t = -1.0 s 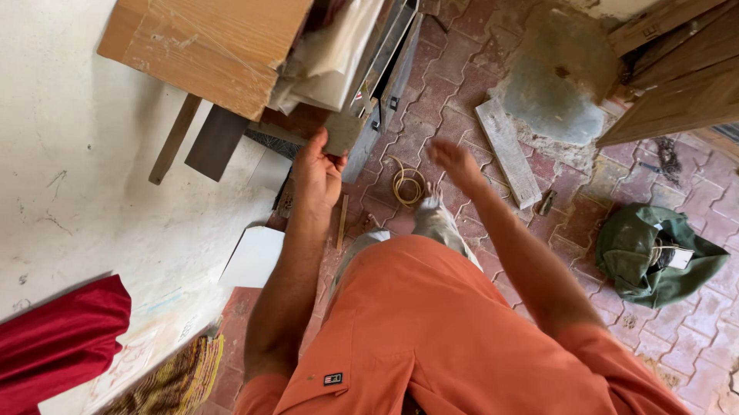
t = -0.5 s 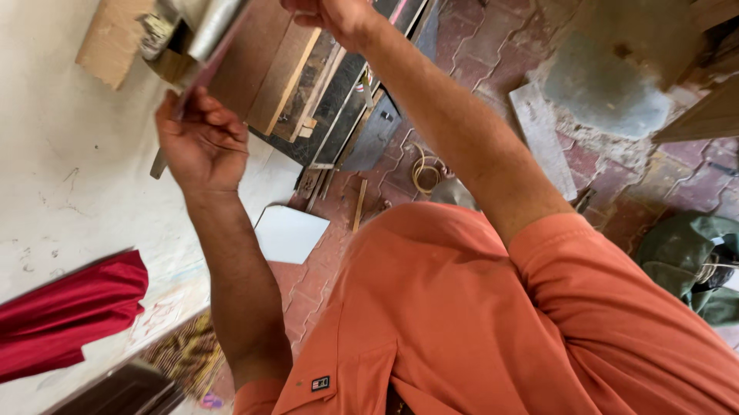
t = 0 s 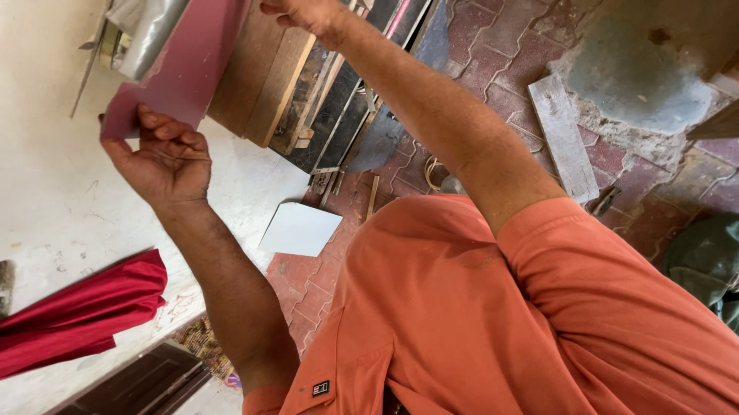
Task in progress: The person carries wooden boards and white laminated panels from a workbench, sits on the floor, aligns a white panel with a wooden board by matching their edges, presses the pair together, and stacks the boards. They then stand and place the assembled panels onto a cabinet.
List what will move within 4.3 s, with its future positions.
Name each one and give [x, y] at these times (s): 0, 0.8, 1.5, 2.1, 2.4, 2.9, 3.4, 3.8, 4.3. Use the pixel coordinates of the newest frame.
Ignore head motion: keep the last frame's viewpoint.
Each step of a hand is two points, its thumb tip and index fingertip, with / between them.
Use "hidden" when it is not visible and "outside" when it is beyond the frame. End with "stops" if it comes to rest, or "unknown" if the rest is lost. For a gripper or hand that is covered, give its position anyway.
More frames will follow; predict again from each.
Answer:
stack of laminate sheets and plastic with wooden top panel: [156, 40] [218, 61] [290, 81] [299, 82] [302, 63] [302, 54] [287, 45] [291, 31] [274, 29]
grey laminate sheet: [185, 69] [226, 145] [309, 179] [317, 171] [321, 162] [317, 158] [317, 140] [316, 142] [312, 170]
left hand: [101, 123]/[141, 114] [198, 169]/[218, 166] [284, 175]/[293, 168] [307, 177]/[307, 170] [307, 165]/[311, 163] [310, 161]/[312, 156] [311, 157]/[312, 152] [308, 159]/[308, 153] [306, 196]/[312, 183]
right hand: outside outside [387, 11]/[390, 7] [353, 115]/[341, 99] [339, 116]/[310, 91] [332, 106]/[314, 104] [285, 44]/[276, 49] [305, 80]/[291, 83] [366, 118]/[348, 98]

